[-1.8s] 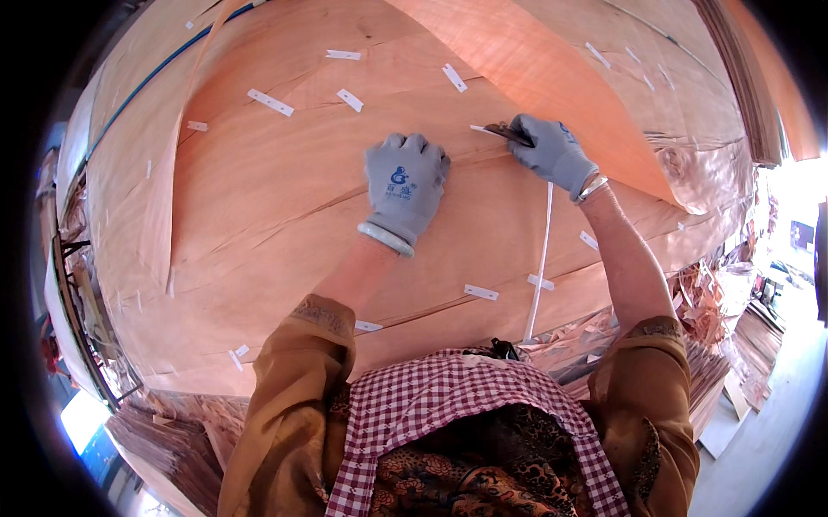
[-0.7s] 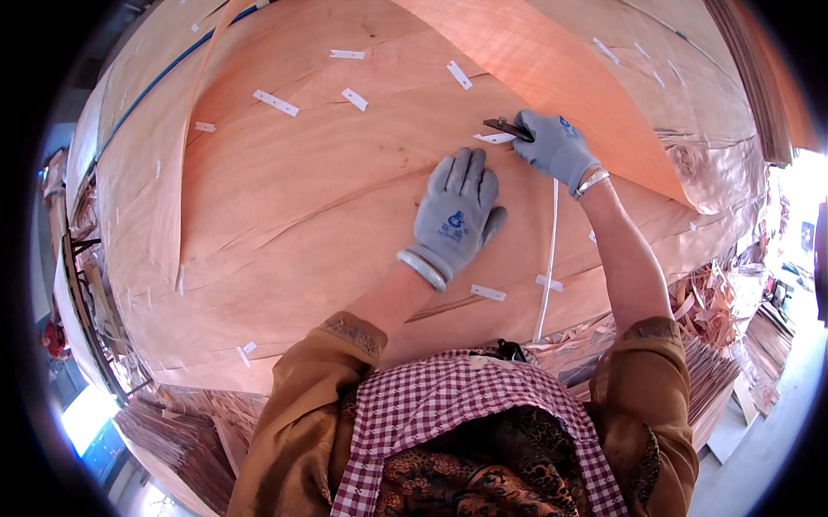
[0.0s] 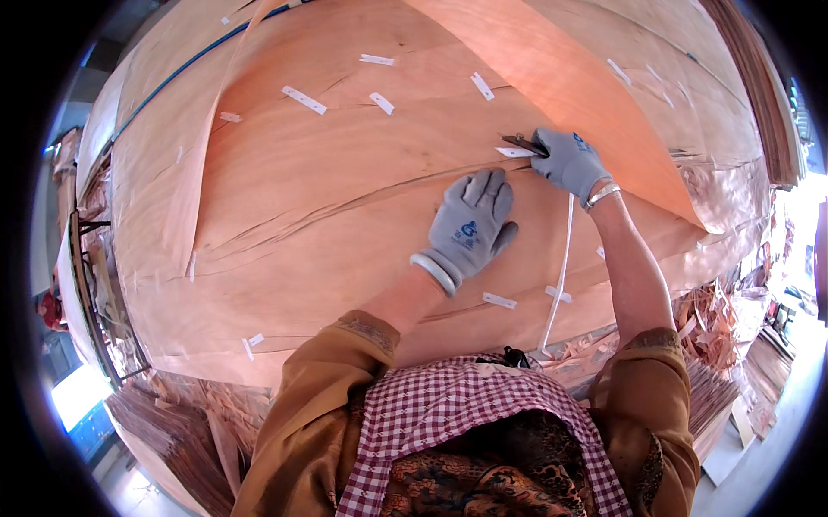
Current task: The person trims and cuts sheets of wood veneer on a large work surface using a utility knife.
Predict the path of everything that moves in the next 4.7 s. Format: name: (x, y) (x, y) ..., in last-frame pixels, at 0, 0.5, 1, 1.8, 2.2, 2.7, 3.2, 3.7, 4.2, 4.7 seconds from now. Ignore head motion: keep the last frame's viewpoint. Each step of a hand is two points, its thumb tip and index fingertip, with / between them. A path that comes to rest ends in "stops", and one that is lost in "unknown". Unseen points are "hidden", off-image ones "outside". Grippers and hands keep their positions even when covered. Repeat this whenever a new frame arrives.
black utility knife: (528, 145) (515, 151) (497, 153) (441, 174) (367, 174) (352, 227) (258, 207) (307, 218) (292, 301) (685, 287)
long white paper tape strip: (568, 242) (533, 249) (526, 249) (471, 247) (430, 249) (398, 290) (339, 273) (357, 271) (376, 332) (618, 319)
left hand: (511, 229)/(503, 191) (496, 227)/(494, 189) (467, 213)/(467, 177) (429, 226)/(428, 195) (359, 238)/(347, 209) (368, 237)/(361, 202) (268, 267)/(244, 246) (288, 267)/(281, 235) (279, 277)/(275, 242) (569, 160)/(605, 115)
right hand: (539, 159)/(544, 154) (506, 164)/(503, 168) (488, 173)/(488, 168) (428, 196)/(430, 197) (368, 198)/(374, 196) (343, 249)/(352, 250) (261, 228)/(267, 222) (308, 247)/(323, 239) (307, 314)/(319, 306) (672, 307)/(663, 291)

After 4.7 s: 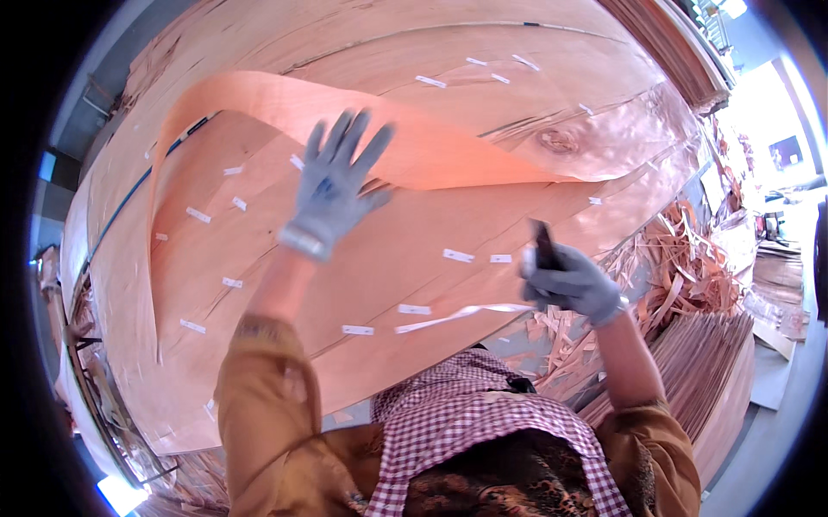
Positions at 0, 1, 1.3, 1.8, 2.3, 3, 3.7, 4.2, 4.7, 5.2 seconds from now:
black utility knife: (545, 249) (610, 221) (621, 213) (609, 153) (627, 68) (648, 180) (475, 129) (479, 127) (475, 127) (435, 142)
long white paper tape strip: (468, 310) (592, 233) (607, 223) (609, 190) (612, 124) (617, 180) (529, 183) (524, 179) (517, 176) (493, 186)
long narrow veneer strip: (317, 110) (317, 147) (224, 130) (345, 148) (387, 165) (412, 160) (367, 124) (367, 154) stops
left hand: (378, 187)/(384, 135) (334, 135)/(340, 121) (255, 118)/(254, 99) (401, 209)/(395, 191) (417, 205)/(400, 183) (418, 192)/(400, 182) (376, 139)/(372, 136) (417, 208)/(400, 187) (422, 205)/(401, 182) (428, 203)/(409, 180)
right hand: (532, 277)/(522, 266) (611, 237)/(609, 235) (623, 227)/(622, 227) (600, 150)/(592, 148) (619, 57)/(609, 54) (647, 197)/(629, 193) (476, 145)/(475, 150) (477, 144)/(476, 146) (474, 140)/(473, 144) (435, 159)/(435, 164)

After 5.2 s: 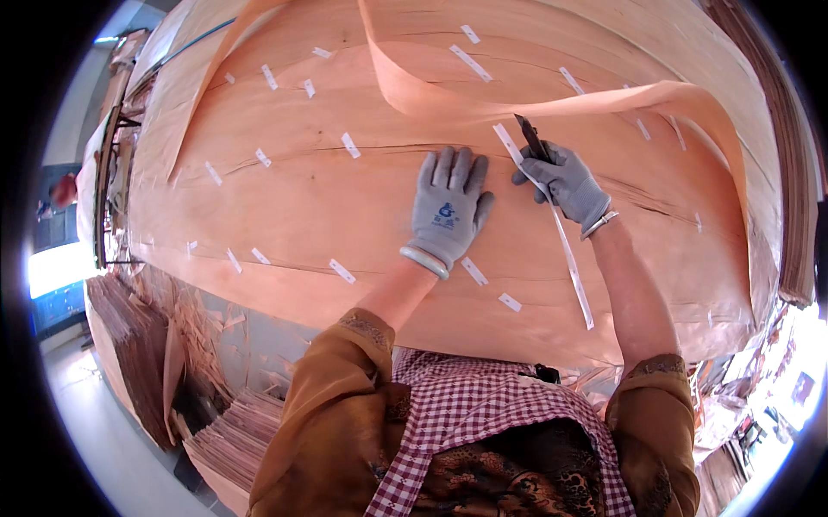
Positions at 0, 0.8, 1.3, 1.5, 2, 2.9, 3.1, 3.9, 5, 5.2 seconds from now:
black utility knife: (533, 141) (492, 135) (492, 137) (490, 162) (563, 153) (546, 225) (628, 190) (679, 202) (643, 176) (641, 174)
long white paper tape strip: (559, 225) (524, 220) (533, 233) (531, 248) (560, 230) (573, 303) (605, 249) (660, 258) (635, 229) (630, 221)
left hand: (486, 195)/(482, 161) (446, 181)/(445, 152) (465, 185)/(477, 150) (458, 189)/(479, 162) (468, 190)/(487, 159) (524, 202)/(546, 185) (525, 201)/(548, 185) (569, 212)/(584, 179) (586, 192)/(597, 171) (584, 201)/(595, 179)
right hand: (520, 159)/(519, 162) (479, 153)/(480, 156) (483, 158)/(489, 161) (487, 187)/(495, 193) (548, 170)/(545, 171) (533, 237)/(538, 244) (614, 197)/(609, 203) (668, 214)/(662, 215) (637, 189)/(640, 192) (635, 188)/(638, 187)

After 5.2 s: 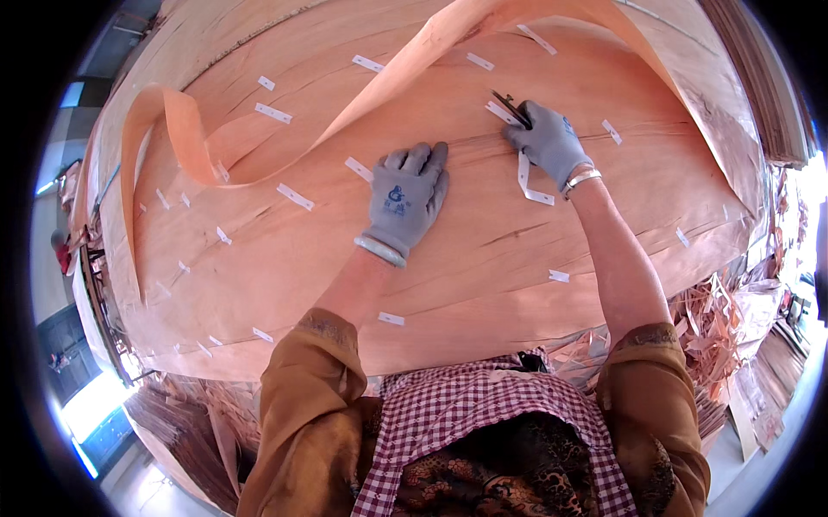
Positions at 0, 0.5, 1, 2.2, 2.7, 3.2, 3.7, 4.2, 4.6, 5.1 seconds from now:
black utility knife: (514, 111) (502, 117) (508, 117) (509, 119) (507, 118) (519, 109) (515, 107) (501, 114) (506, 113) (521, 150)
long white paper tape strip: (523, 169) (505, 168) (513, 172) (516, 172) (515, 172) (535, 177) (529, 181) (526, 175) (527, 173) (532, 169)
left hand: (444, 178)/(445, 149) (453, 172)/(454, 142) (466, 151)/(461, 144) (459, 154)/(454, 150) (459, 150)/(456, 140) (455, 156)/(453, 147) (456, 155)/(454, 146) (456, 157)/(457, 146) stops
right hand: (511, 131)/(519, 127) (495, 140)/(493, 143) (499, 147)/(505, 141) (499, 149)/(510, 146) (500, 149)/(510, 145) (513, 134)/(510, 130) (497, 130)/(506, 128) (492, 133)/(507, 127) (499, 128)/(516, 126) (533, 163)/(551, 161)

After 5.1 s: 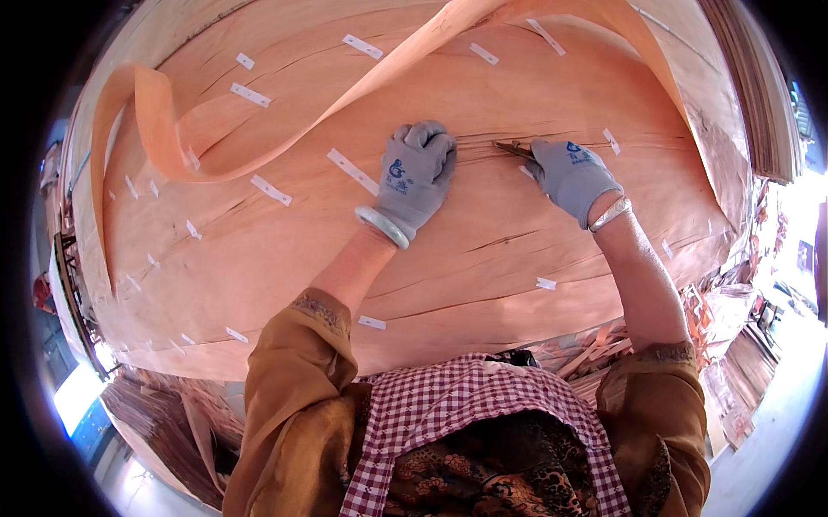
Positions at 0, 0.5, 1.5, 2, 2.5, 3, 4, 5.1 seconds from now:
black utility knife: (516, 150) (519, 153) (529, 114) (622, 186) (517, 110) (549, 135) (539, 140) (552, 185)
long white paper tape strip: (527, 171) (529, 175) (511, 158) (589, 221) (531, 182) (542, 164) (535, 165) (541, 172)
left hand: (445, 157)/(451, 149) (450, 156)/(452, 149) (450, 169)/(469, 149) (457, 167)/(475, 143) (454, 168)/(470, 148) (451, 168)/(471, 150) (494, 179)/(503, 152) (505, 196)/(519, 163)
right hand: (528, 165)/(546, 164) (531, 169)/(545, 163) (514, 141)/(509, 139) (603, 213)/(597, 202) (503, 137)/(507, 133) (539, 154)/(540, 149) (533, 153)/(543, 151) (535, 193)/(531, 196)

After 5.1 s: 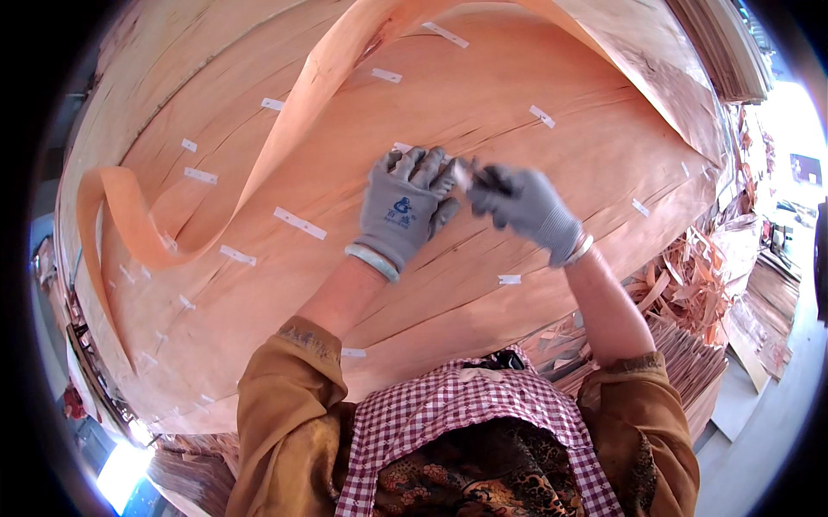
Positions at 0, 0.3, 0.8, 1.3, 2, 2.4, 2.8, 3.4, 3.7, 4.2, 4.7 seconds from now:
black utility knife: (489, 181) (500, 110) (503, 123) (541, 142) (614, 254) (613, 287) (636, 258) (592, 296) (595, 302) (634, 259) (609, 148)
long white paper tape strip: (462, 174) (477, 128) (486, 140) (508, 152) stops
large taped veneer sheet: (279, 258) (279, 258) (279, 258) (279, 258) (293, 259) (298, 239) (312, 244) (316, 232) (317, 236) (325, 241) (341, 211)
left hand: (449, 203)/(454, 168) (453, 198)/(458, 163) (469, 170)/(469, 131) (489, 176)/(505, 148) (477, 154)/(456, 107) (471, 155)/(460, 108) (481, 261)/(478, 201) (379, 387)/(361, 368) (369, 388)/(361, 377) (341, 381)/(331, 373) (351, 353)/(332, 335)
right hand: (472, 194)/(472, 197) (491, 134)/(488, 132) (498, 142)/(507, 145) (543, 164)/(552, 157) (605, 264)/(596, 253) (605, 296)/(599, 284) (620, 272)/(612, 260) (593, 310)/(592, 306) (597, 314)/(600, 310) (626, 280)/(614, 257) (595, 177)/(579, 152)

